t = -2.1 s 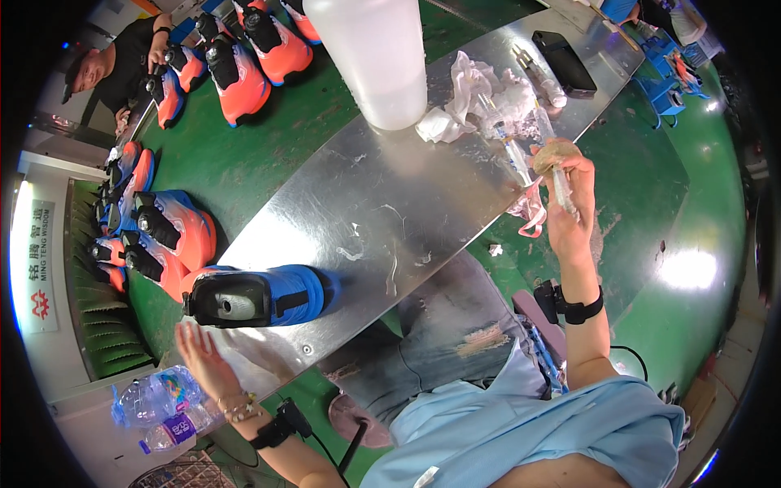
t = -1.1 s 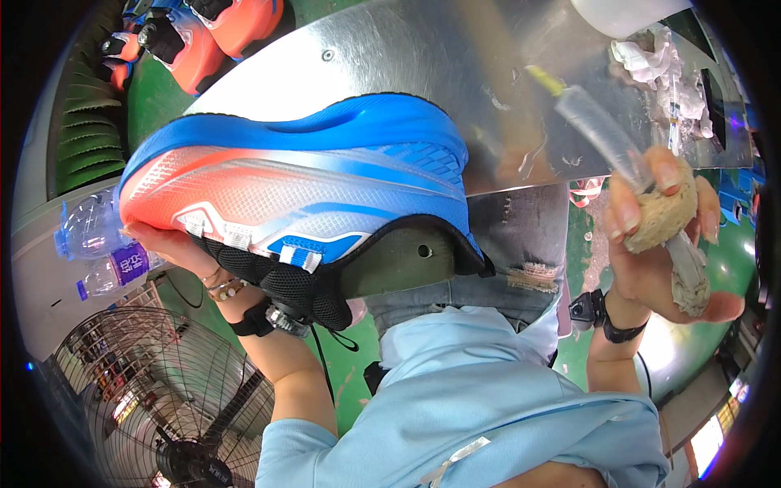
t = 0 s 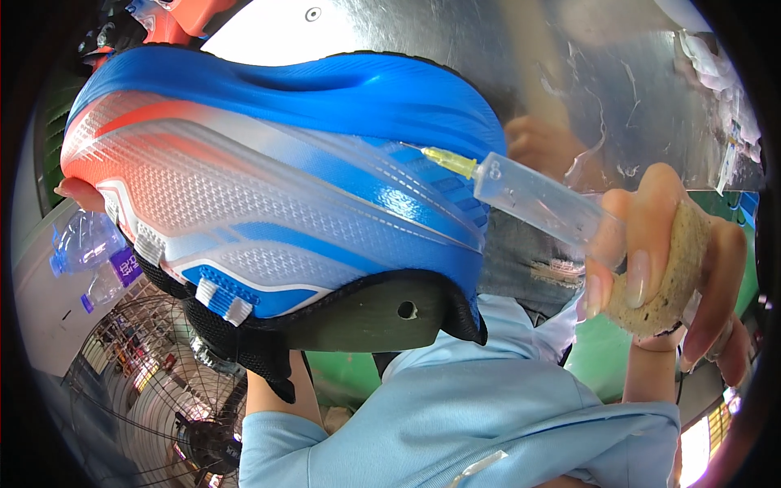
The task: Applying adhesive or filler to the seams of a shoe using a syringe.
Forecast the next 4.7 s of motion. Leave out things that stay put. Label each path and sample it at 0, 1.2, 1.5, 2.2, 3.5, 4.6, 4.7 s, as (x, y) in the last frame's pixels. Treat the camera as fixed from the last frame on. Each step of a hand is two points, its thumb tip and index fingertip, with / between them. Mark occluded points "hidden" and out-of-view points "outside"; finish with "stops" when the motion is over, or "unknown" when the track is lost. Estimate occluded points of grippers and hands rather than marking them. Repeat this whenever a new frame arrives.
syringe with yellow needle and sponge pad: (604, 238) (590, 237) (577, 282) (565, 392) (678, 374) (722, 354) (736, 351)
coral and blue sneaker: (281, 195) (316, 155) (352, 184) (372, 175) (451, 71) (454, 114) (446, 156)
left hand: (167, 329)/(165, 277) (213, 273)/(234, 252) (322, 313)/(335, 277) (400, 332)/(429, 263) (604, 159)/(619, 88) (511, 252)/(555, 207) (473, 299)/(521, 255)
right hand: (713, 387)/(688, 347) (698, 373)/(619, 242) (682, 376)/(607, 280) (613, 479)/(601, 429) outside/(630, 485) (628, 451)/(658, 402) (654, 436)/(682, 381)

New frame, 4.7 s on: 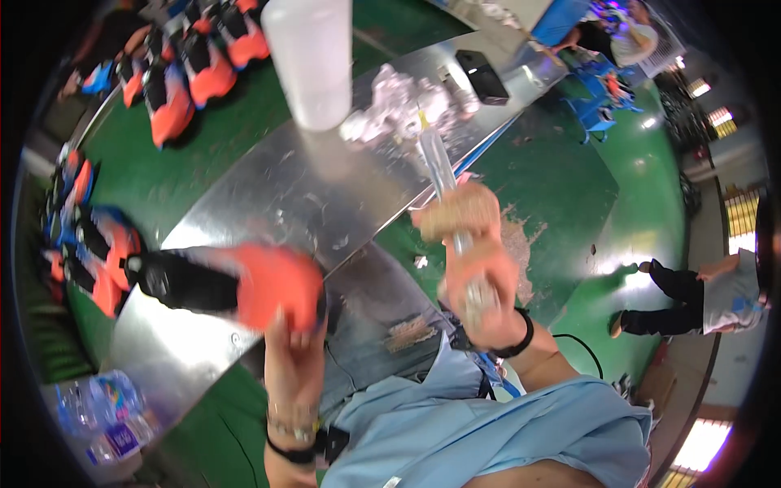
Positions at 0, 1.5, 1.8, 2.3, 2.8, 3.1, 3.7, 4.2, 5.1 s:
syringe with yellow needle and sponge pad: (454, 210) (217, 274) (190, 286) (211, 257) (244, 263) (265, 239) (286, 218) (287, 217) (300, 221)
coral and blue sneaker: (232, 283) (182, 373) (175, 374) (186, 372) (189, 363) (181, 370) (54, 303) (75, 310) (72, 288)
left hand: (271, 335)/(286, 307) (214, 388)/(207, 373) (214, 382)/(206, 369) (216, 383)/(208, 372) (212, 380)/(200, 370) (216, 382)/(211, 371) (79, 300)/(69, 318) (73, 299)/(67, 326) (101, 280)/(95, 293)
right hand: (474, 325)/(443, 278) (272, 348)/(229, 320) (242, 352)/(205, 327) (271, 335)/(240, 306) (287, 329)/(249, 311) (300, 309)/(281, 279) (301, 277)/(294, 256) (303, 276)/(293, 257) (309, 293)/(290, 268)

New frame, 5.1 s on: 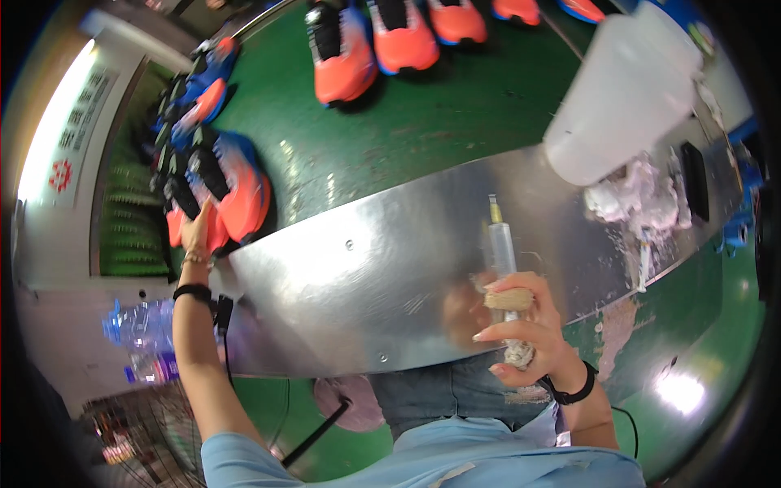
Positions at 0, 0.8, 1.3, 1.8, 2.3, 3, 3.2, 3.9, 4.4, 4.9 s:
syringe with yellow needle and sponge pad: (509, 293) (480, 290) (518, 300) (661, 258) (666, 268) (607, 459) (613, 453) (531, 423) (469, 399) (480, 405)
coral and blue sneaker: (195, 201) (232, 231) (304, 393) (306, 356) (327, 416) (318, 483) (325, 468) outside (306, 449) (314, 365)
left hand: (203, 209)/(190, 216) (235, 239)/(246, 235) (307, 414)/(279, 377) (249, 388)/(255, 375) (160, 326)/(158, 260) outside/(240, 394) outside/(242, 385) (215, 432)/(164, 301) (153, 301)/(132, 235) (146, 240)/(144, 193)
right hand: (486, 369)/(483, 341) (458, 353)/(459, 331) (498, 351)/(496, 317) (646, 306)/(639, 262) (681, 296)/(664, 265) unknown

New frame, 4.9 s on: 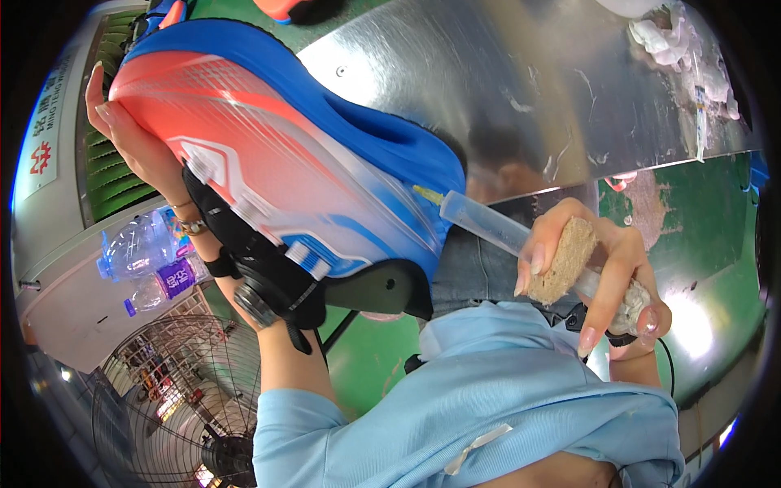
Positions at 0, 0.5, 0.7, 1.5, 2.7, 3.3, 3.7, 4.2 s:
syringe with yellow needle and sponge pad: (549, 256) (548, 249) (532, 212) (477, 236) (610, 378) (647, 319) (620, 310) (616, 268)
coral and blue sneaker: (287, 177) (304, 168) (307, 157) (348, 207) (377, 229) (391, 172) (364, 116) (357, 71)
left hand: (98, 101)/(104, 66) (146, 114)/(156, 95) (175, 139)/(182, 128) (328, 308)/(333, 280) (469, 259)/(495, 160) (498, 163)/(506, 87) (481, 99)/(505, 78) (489, 70)/(512, 71)
right hand: (666, 337)/(591, 346) (623, 351)/(570, 330) (588, 318)/(545, 286) (526, 288)/(489, 289) outside/(588, 477) (612, 459)/(607, 438) (581, 426)/(575, 402) (583, 382)/(576, 353)

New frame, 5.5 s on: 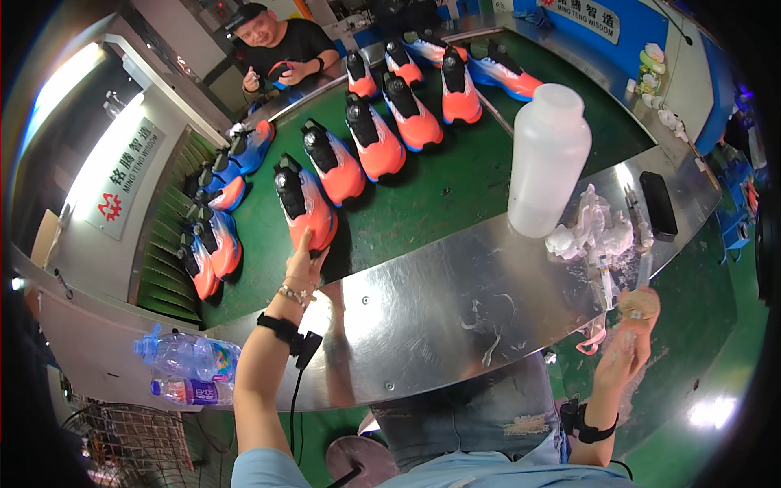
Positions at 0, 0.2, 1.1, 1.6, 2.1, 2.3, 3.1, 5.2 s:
syringe with yellow needle and sponge pad: (638, 303) (620, 316) (620, 281) (522, 403) (538, 384) (524, 387) (477, 373) (459, 404)
coral and blue sneaker: (305, 207) (308, 260) (322, 388) (313, 380) (329, 365) (334, 358) (349, 328) (391, 377)
left hand: (308, 231)/(312, 231) (295, 290)/(308, 283) (255, 334)/(250, 299) (344, 371)/(312, 259) (355, 393)/(326, 259) (338, 369)/(306, 243) (262, 279)/(256, 235) (396, 456)/(412, 425)
right hand: (624, 338)/(619, 325) (604, 344)/(607, 329) (631, 298)/(619, 267) (609, 471)/(574, 435) (613, 436)/(588, 405) (597, 443)/(582, 415) (557, 376)/(499, 423) (496, 410)/(473, 438)

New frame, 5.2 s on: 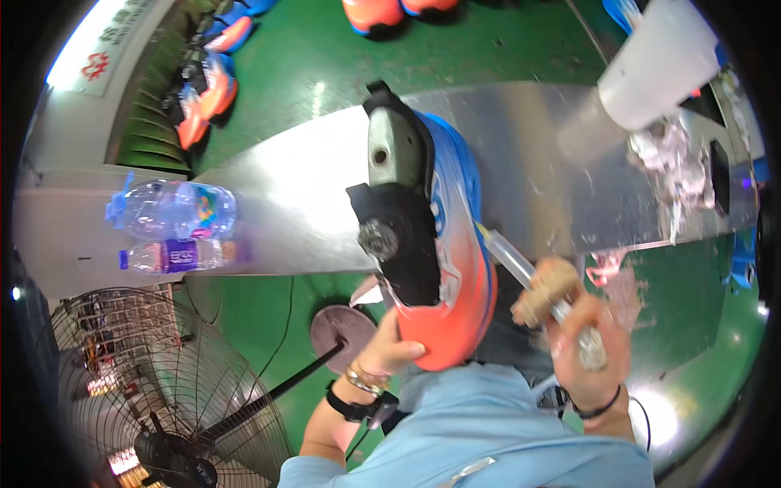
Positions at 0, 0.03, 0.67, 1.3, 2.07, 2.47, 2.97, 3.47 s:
syringe with yellow needle and sponge pad: (544, 293) (540, 298) (625, 346) (649, 320) (604, 324) (598, 305) (700, 245) (703, 216)
coral and blue sneaker: (430, 238) (430, 240) (460, 212) (494, 176) (526, 136) (529, 116) (248, 51) (225, 49)
left hand: (417, 351)/(434, 308) (422, 351)/(439, 308) (489, 286)/(516, 222) (526, 213)/(547, 178) (551, 162)/(559, 159) (549, 142)/(558, 143) (233, 77)/(247, 72) (346, 17)/(379, 44)
right hand: (599, 313)/(551, 346) (609, 317)/(548, 355) (702, 397)/(614, 425) (686, 407)/(634, 396) (598, 398)/(580, 373) (580, 393)/(576, 361) (696, 304)/(665, 273) (703, 237)/(688, 229)

